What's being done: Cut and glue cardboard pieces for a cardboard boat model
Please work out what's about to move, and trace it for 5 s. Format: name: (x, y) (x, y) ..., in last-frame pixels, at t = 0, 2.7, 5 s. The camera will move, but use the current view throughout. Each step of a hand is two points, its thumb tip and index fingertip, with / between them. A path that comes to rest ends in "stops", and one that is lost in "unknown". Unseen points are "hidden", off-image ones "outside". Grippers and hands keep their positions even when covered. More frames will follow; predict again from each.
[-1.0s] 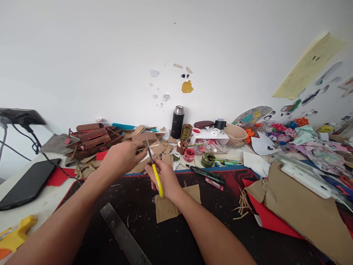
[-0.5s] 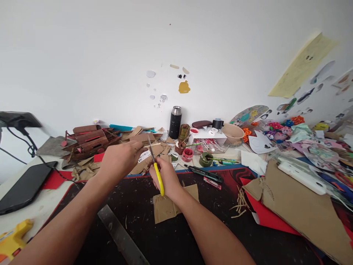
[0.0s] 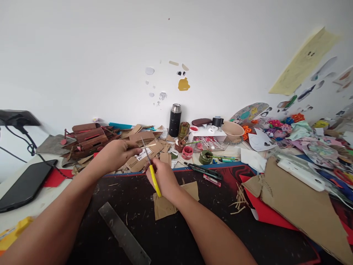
yellow-handled scissors: (152, 169) (157, 164) (155, 168)
left hand: (143, 149)/(140, 155) (143, 145)/(144, 143) (141, 146)/(142, 147)

